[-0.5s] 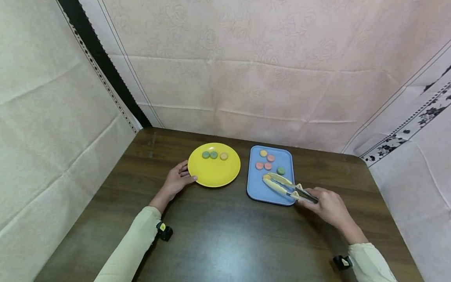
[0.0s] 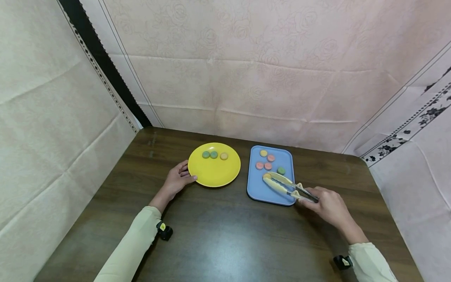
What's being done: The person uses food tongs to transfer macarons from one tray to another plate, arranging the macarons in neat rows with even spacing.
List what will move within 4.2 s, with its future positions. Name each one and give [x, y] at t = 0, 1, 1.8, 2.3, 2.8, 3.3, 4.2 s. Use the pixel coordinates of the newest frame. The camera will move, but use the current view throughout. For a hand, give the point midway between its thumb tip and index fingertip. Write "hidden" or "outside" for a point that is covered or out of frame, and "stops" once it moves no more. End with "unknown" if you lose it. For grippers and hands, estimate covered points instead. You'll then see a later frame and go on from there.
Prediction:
cream and steel food tongs: [289, 188] [266, 162] [238, 152] [228, 158] [225, 162] [225, 163] [277, 157]
pale orange macaron: [267, 176] [242, 153] [215, 146] [207, 154] [206, 159] stops
right hand: [302, 195] [279, 170] [248, 157] [238, 162] [235, 165] [235, 166] [288, 164]

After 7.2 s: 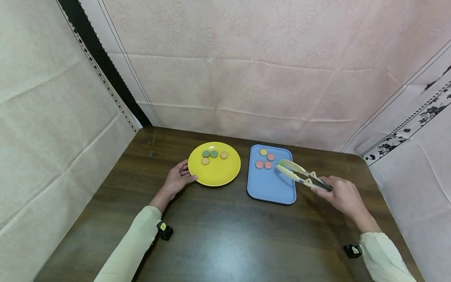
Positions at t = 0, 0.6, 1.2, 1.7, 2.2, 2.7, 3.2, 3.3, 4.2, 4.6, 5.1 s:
cream and steel food tongs: [303, 175] [289, 163] [273, 154] [258, 149] [247, 155] [236, 162] [233, 163] [233, 163] [248, 162] [277, 167] [294, 170]
green macaron: [280, 164] [264, 151] [249, 144] [234, 142] [224, 149] [216, 156] [214, 158] stops
right hand: [315, 184] [302, 172] [286, 160] [271, 156] [257, 161] [247, 167] [243, 167] [243, 167] [258, 168] [286, 174] [303, 177]

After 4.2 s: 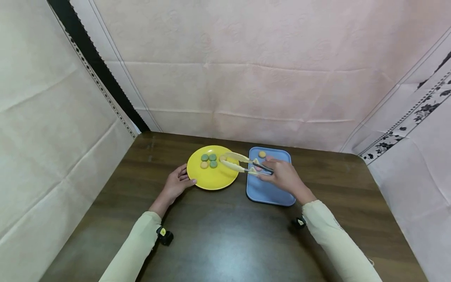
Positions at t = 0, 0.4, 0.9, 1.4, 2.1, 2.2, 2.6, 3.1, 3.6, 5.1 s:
cream and steel food tongs: [247, 164] [275, 169] [292, 171] [289, 175] [287, 176] [287, 176] [289, 175] [287, 170] [273, 164] [243, 168]
pink macaron: [267, 167] [267, 167] [267, 167] [267, 167] [267, 167] [267, 167] [269, 164] [265, 159] [250, 154] [223, 162]
right hand: [257, 170] [285, 176] [302, 178] [299, 183] [298, 182] [298, 182] [299, 182] [297, 177] [284, 172] [252, 172]

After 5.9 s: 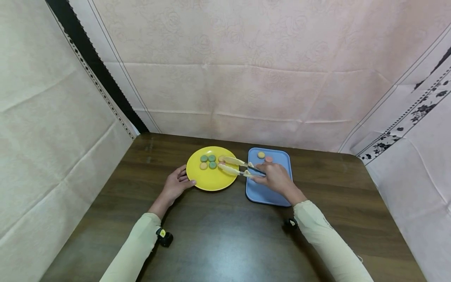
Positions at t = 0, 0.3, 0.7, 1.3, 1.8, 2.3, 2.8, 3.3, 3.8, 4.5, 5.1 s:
cream and steel food tongs: [242, 168] [253, 164] [275, 167] [282, 176] [279, 176] [276, 176] [277, 174] [270, 167] [255, 160] [235, 167] [227, 175]
pink macaron: [257, 167] [257, 167] [257, 167] [257, 167] [257, 167] [257, 167] [258, 164] [248, 156] [233, 151] [213, 161] [206, 170]
right hand: [251, 174] [261, 169] [286, 174] [293, 184] [288, 183] [287, 183] [287, 181] [279, 173] [265, 166] [245, 172] [236, 178]

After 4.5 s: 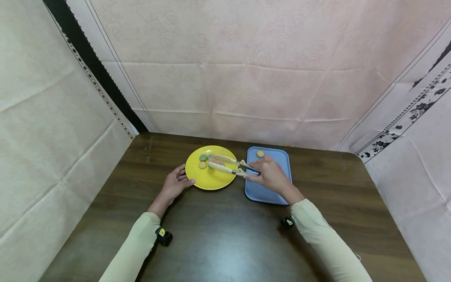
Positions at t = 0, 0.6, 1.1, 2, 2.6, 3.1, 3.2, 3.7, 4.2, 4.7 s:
cream and steel food tongs: [234, 166] [226, 174] [224, 177] [254, 160] [286, 160] [288, 163] stops
pink macaron: [212, 161] [205, 169] [203, 172] stops
right hand: [244, 171] [235, 178] [233, 179] [265, 166] [296, 166] [298, 170] stops

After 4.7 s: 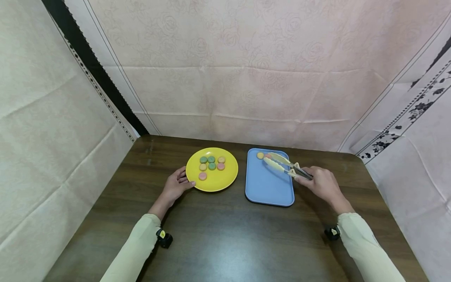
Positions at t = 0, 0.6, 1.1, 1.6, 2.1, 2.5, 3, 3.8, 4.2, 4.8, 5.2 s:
cream and steel food tongs: [288, 167] [278, 162] [259, 162] [243, 168] [236, 175] [233, 177] [236, 176] [270, 159] [280, 158] [279, 162] [278, 163]
pink macaron: [268, 157] [255, 152] [236, 154] [220, 161] [215, 169] [212, 173] stops
right hand: [297, 174] [288, 170] [270, 169] [253, 173] [246, 178] [242, 182] [246, 180] [280, 165] [289, 166] [289, 169] [287, 169]

